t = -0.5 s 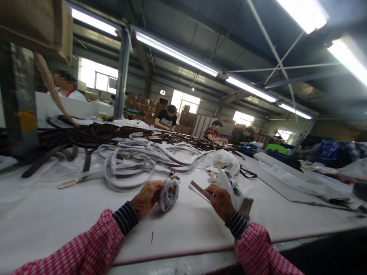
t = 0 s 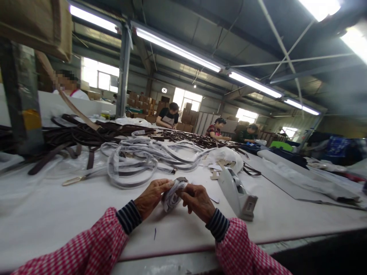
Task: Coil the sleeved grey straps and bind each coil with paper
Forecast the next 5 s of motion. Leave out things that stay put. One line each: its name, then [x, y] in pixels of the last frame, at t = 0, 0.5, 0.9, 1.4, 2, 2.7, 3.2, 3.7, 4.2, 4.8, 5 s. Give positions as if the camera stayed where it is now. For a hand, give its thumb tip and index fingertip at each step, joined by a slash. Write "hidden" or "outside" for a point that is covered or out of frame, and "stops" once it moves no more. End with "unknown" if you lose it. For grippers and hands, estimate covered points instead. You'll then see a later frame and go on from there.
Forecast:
sleeved grey strap with metal clasp: [174, 195] [170, 190] [181, 201] [176, 209] [173, 206] [174, 203] [174, 194] [167, 190] [172, 191] [178, 193] [180, 195]
white paper strip: [182, 192] [176, 205] [180, 203] [179, 205] hidden hidden [174, 193] [169, 190] [172, 191] [179, 192] [180, 194]
left hand: [177, 182]/[177, 191] [177, 181]/[171, 189] [180, 208]/[178, 212] [177, 201]/[181, 202] [180, 195]/[179, 191] [177, 211]/[183, 208] [176, 212]/[172, 210] [168, 190]/[170, 194] [173, 192]/[171, 193] [180, 197]/[176, 199] [180, 198]/[177, 199]
right hand: [179, 193]/[181, 201] [185, 206]/[177, 205] [182, 215]/[178, 218] [180, 210]/[179, 213] [174, 208]/[176, 205] [178, 202]/[177, 207] [175, 208]/[175, 211] [177, 191]/[171, 188] [189, 196]/[185, 189] [251, 193]/[251, 198] [251, 193]/[250, 195]

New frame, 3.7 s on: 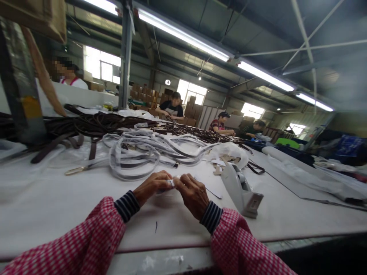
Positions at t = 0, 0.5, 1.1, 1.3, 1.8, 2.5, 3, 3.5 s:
sleeved grey strap with metal clasp: [169, 184] [174, 184] [181, 187] [182, 189] [179, 189] [177, 183] [176, 184] [173, 181]
white paper strip: [171, 183] [174, 185] [181, 186] [182, 189] [180, 189] [178, 182] [177, 182] [174, 181]
piece of clear tape: hidden hidden hidden hidden [261, 194] [263, 213] [181, 185] [177, 182]
left hand: [170, 184]/[172, 188] [175, 186]/[173, 187] [182, 191]/[178, 193] [182, 192]/[179, 193] [180, 194]/[179, 192] [179, 185]/[177, 187] [178, 185]/[176, 187] [176, 184]/[173, 185]
right hand: [179, 185]/[174, 182] [192, 191]/[188, 184] [257, 190]/[256, 196] [257, 190]/[255, 192] [264, 192]/[268, 196] [262, 212]/[266, 218] [180, 183]/[185, 192] [176, 180]/[182, 189]

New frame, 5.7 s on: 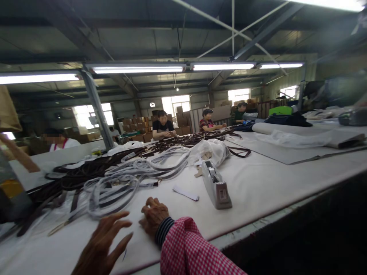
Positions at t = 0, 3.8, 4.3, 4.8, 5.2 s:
sleeved grey strap with metal clasp: hidden hidden hidden [193, 214] [183, 204]

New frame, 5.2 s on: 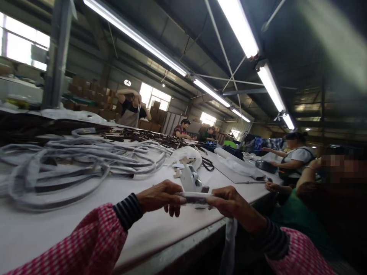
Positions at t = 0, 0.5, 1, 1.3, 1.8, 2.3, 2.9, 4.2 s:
sleeved grey strap with metal clasp: [196, 198] [187, 195] [188, 192] [188, 194] [188, 186] [204, 200] [201, 206] [185, 267]
left hand: [187, 202]/[183, 206] [178, 194]/[172, 207] [179, 187]/[171, 205] [181, 195]/[177, 206] [183, 182]/[187, 201] [203, 208]/[204, 218] [216, 183]/[214, 184] [180, 258]/outside
right hand: [208, 198]/[212, 209] [197, 194]/[208, 202] [199, 192]/[212, 198] [198, 192]/[209, 199] [202, 179]/[201, 178] [220, 183]/[215, 181] [202, 253]/[191, 259] [205, 245]/[198, 244]

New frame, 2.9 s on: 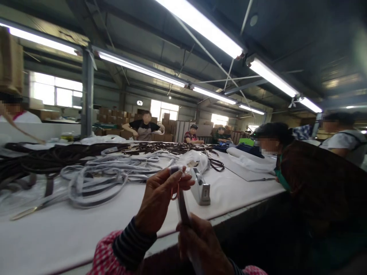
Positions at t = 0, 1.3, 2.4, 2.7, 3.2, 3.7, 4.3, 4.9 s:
sleeved grey strap with metal clasp: [180, 191] [165, 227] [163, 215] [153, 196] [144, 199] [144, 222] [142, 162] [158, 200]
left hand: [184, 172]/[188, 174] [155, 215]/[158, 241] [158, 224]/[151, 250] [150, 175]/[155, 192] [153, 210]/[149, 217] unknown
right hand: [182, 223]/[179, 231] [183, 217]/[183, 220] [174, 188]/[177, 193] [160, 196]/[155, 195] [165, 235]/[162, 260] [171, 204]/[168, 202] [158, 200]/[162, 202] [164, 222]/[158, 240]

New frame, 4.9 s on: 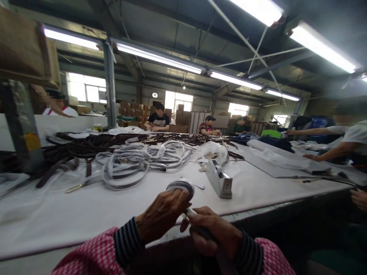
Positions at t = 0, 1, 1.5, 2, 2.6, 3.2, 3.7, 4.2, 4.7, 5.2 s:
sleeved grey strap with metal clasp: [181, 190] [165, 204] [167, 211] [152, 221] [156, 204] [157, 203] [160, 201] [161, 197] [162, 198] [165, 189]
right hand: [189, 212]/[183, 228] [171, 208]/[167, 200] [172, 214]/[169, 212] [163, 214]/[163, 209] [166, 212]/[161, 198] [162, 209]/[160, 202] [173, 202]/[163, 198] [169, 203]/[162, 197] [168, 199]/[164, 197] [188, 182]/[188, 180]

